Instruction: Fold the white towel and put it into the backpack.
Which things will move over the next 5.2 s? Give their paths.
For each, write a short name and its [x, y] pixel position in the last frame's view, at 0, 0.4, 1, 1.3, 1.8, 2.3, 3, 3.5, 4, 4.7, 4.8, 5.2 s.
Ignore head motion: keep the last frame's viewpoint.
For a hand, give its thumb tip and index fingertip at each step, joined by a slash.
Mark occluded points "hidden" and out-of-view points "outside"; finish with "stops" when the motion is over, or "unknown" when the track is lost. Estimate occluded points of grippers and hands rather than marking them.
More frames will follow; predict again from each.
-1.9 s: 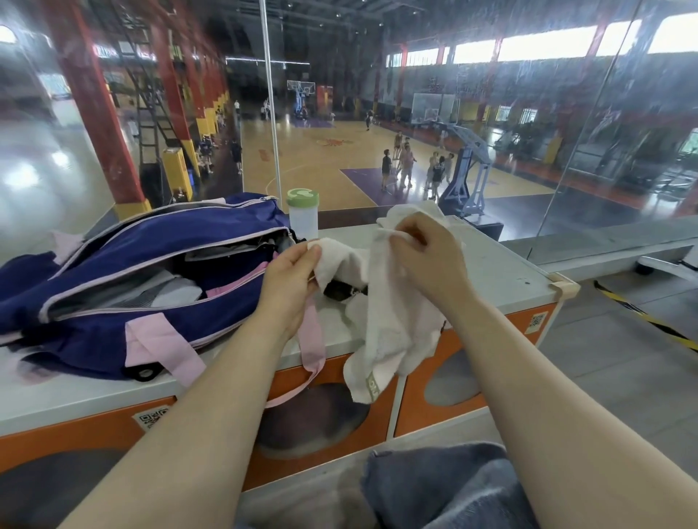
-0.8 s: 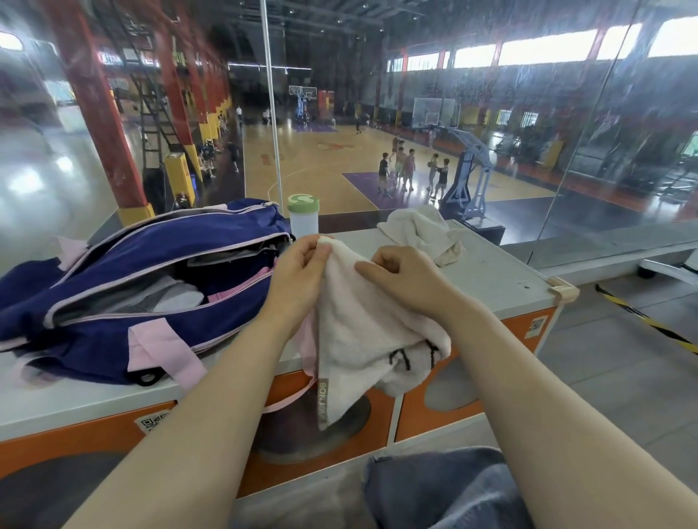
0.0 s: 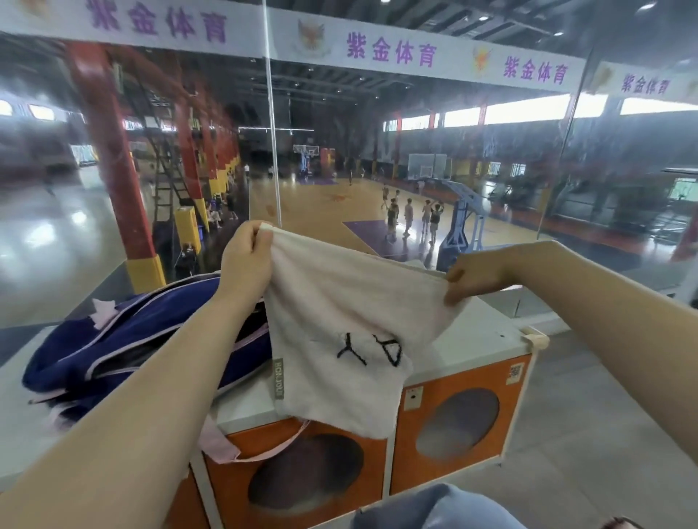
white towel with black lettering: [347, 327] [367, 290] [387, 290] [387, 244] [403, 354] [395, 339] [388, 343] [394, 341] [392, 327] [346, 334] [339, 339] [336, 351]
left hand: [264, 227]/[274, 226] [256, 189]/[265, 192] [300, 202]/[301, 206] [301, 179]/[307, 184] [315, 321]/[319, 318] [306, 299]/[311, 300] [319, 307]/[320, 312] [376, 322]/[374, 312] [415, 347]/[400, 324] [302, 313]/[305, 315] [299, 315]/[310, 312] [294, 312]/[307, 313]
right hand: [442, 303]/[456, 304] [483, 209]/[490, 220] [486, 204]/[480, 205] [492, 182]/[486, 186] [500, 350]/[489, 350] [475, 312]/[479, 311] [451, 312]/[445, 307] [454, 316]/[468, 341] [442, 318]/[447, 326] [342, 289]/[342, 292] [329, 299]/[328, 304] [310, 329]/[306, 333]

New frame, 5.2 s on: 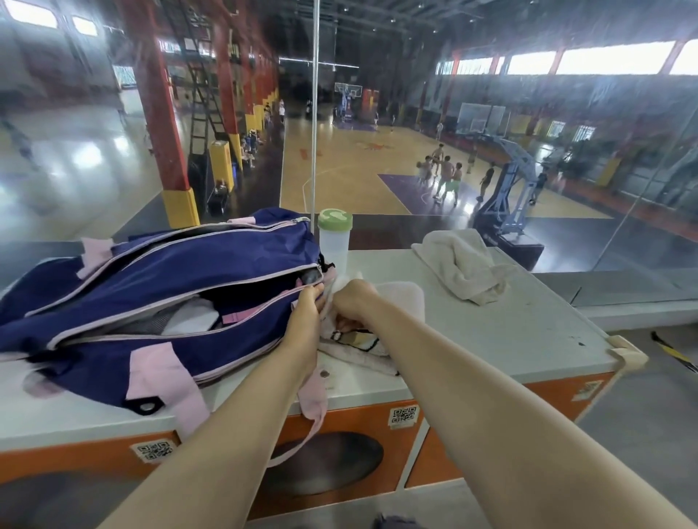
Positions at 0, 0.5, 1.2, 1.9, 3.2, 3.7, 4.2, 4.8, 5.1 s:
white towel with black lettering: [365, 340] [376, 322] [385, 315] [297, 275] [166, 233] [172, 262] [175, 278] [173, 261] [134, 262]
navy backpack with pink straps: [180, 305] [180, 305] [180, 305] [207, 296] [206, 285] [205, 298] [208, 302] [214, 296] [220, 296]
left hand: [318, 284]/[335, 288] [338, 323]/[329, 294] [352, 323]/[336, 300] [129, 314]/[104, 246] [36, 184]/[59, 191] [44, 193]/[73, 186] [56, 195]/[76, 181] [46, 203]/[75, 203] [70, 209]/[93, 195]
right hand: [336, 307]/[331, 312] [403, 317]/[437, 308] [403, 300]/[402, 297] [310, 250]/[284, 256] [181, 205]/[158, 195] [173, 235]/[155, 231] [162, 252]/[172, 251] [74, 299]/[88, 272] [102, 274]/[114, 261]

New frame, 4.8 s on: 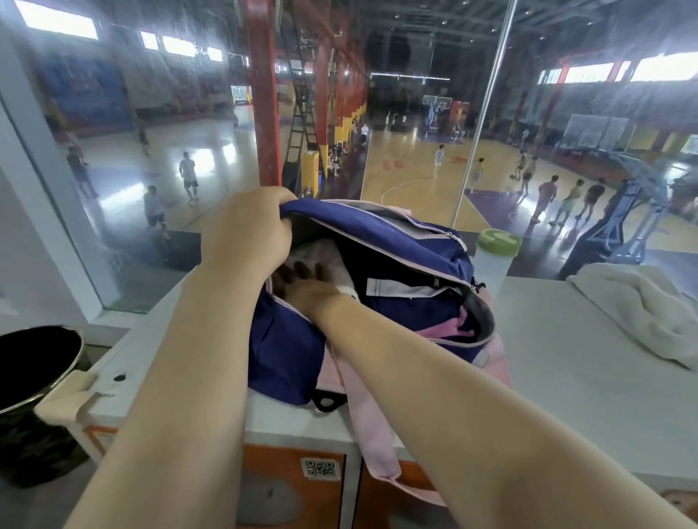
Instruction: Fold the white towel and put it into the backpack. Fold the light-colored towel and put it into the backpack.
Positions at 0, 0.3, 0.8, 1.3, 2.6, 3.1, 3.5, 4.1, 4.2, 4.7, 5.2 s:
white towel with black lettering: [325, 267] [301, 267] [311, 300] stops
light beige patterned towel: [641, 308] [641, 308] [641, 308] [641, 308] [559, 339] [572, 331] [590, 325] [593, 344] [593, 349] [589, 336] [620, 386]
navy backpack with pink straps: [349, 305] [355, 307] [308, 302] [331, 302] stops
left hand: [274, 208]/[292, 208] [292, 215]/[305, 202] [478, 281]/[469, 249] [592, 339]/[592, 323] [626, 388]/[614, 373] [634, 315]/[629, 330] [612, 318]/[610, 324] [622, 350]/[589, 315] [612, 355]/[583, 325] [621, 316]/[606, 315] [691, 353]/[658, 326]
right hand: [260, 298]/[265, 272] [299, 279]/[299, 266] [501, 355]/[482, 328] [672, 364]/outside [670, 409]/[644, 396] [689, 367]/[684, 372] outside outside outside outside outside

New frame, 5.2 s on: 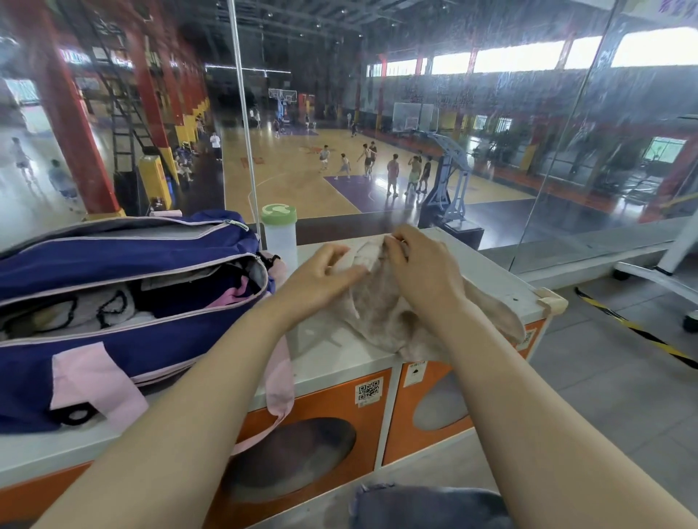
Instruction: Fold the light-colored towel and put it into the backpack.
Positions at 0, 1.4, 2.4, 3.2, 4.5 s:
light beige patterned towel: [390, 305] [377, 315] [374, 329] [352, 292] [391, 251]
left hand: [366, 264]/[358, 251] [317, 238]/[327, 251] [349, 246]/[361, 254] [249, 179]/[266, 192] [219, 55]/[242, 104]
right hand: [391, 234]/[394, 247] [385, 237]/[373, 237] [351, 244]/[362, 251] [435, 277]/[442, 266] [538, 128]/[579, 134]

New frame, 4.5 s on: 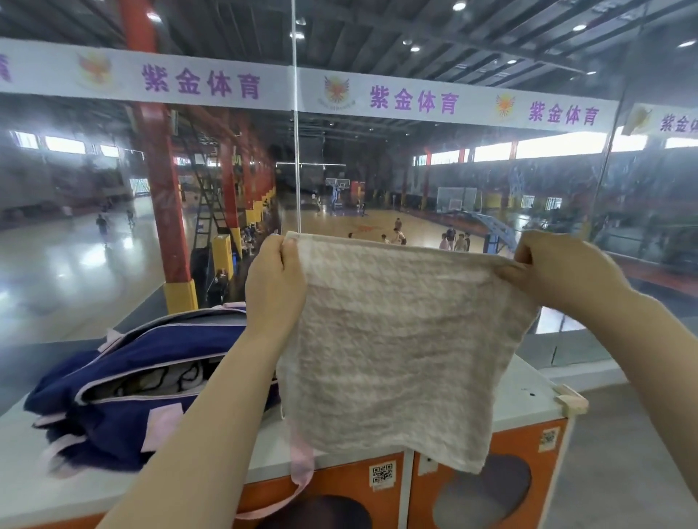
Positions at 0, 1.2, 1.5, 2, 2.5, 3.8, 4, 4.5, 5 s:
light beige patterned towel: [395, 347] [398, 382] [402, 408] [404, 426] [399, 426] [360, 403] [354, 417] stops
left hand: [286, 234]/[296, 254] [316, 299]/[325, 304] [322, 349]/[333, 353] [315, 434]/[320, 427] [329, 426]/[322, 433] [307, 387]/[320, 386] [311, 399]/[317, 383] [323, 423]/[330, 400] [315, 439]/[328, 405]
right hand: [496, 265]/[526, 271] [474, 313]/[465, 311] [492, 367]/[483, 364] [499, 465]/[497, 459] [474, 438]/[486, 442] [318, 417]/[328, 413] [313, 396]/[320, 418] [368, 384]/[375, 374] [370, 396]/[388, 393]

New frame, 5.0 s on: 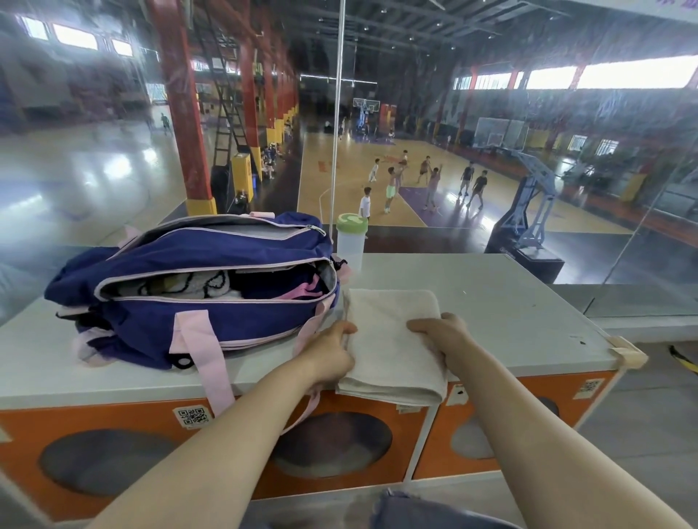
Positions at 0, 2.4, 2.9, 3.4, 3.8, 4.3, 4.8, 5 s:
light beige patterned towel: [393, 344] [249, 277] [264, 263] [272, 259] [272, 262] [281, 277] [271, 284] [271, 277]
navy backpack with pink straps: [202, 291] [202, 274] [214, 273] [208, 276] [212, 276] [205, 279] stops
left hand: [345, 361]/[360, 328] [198, 198]/[210, 206] [189, 176]/[216, 174] [188, 171]/[216, 171] [193, 170]/[220, 170] [198, 168]/[215, 174] [205, 173]/[219, 171] [205, 172]/[219, 170]
right hand: [406, 325]/[424, 324] [233, 230]/[241, 225] [275, 220]/[278, 218] [270, 226]/[277, 220] [276, 238]/[280, 235] [256, 242]/[262, 238] [237, 250]/[251, 239] [251, 236]/[269, 233]

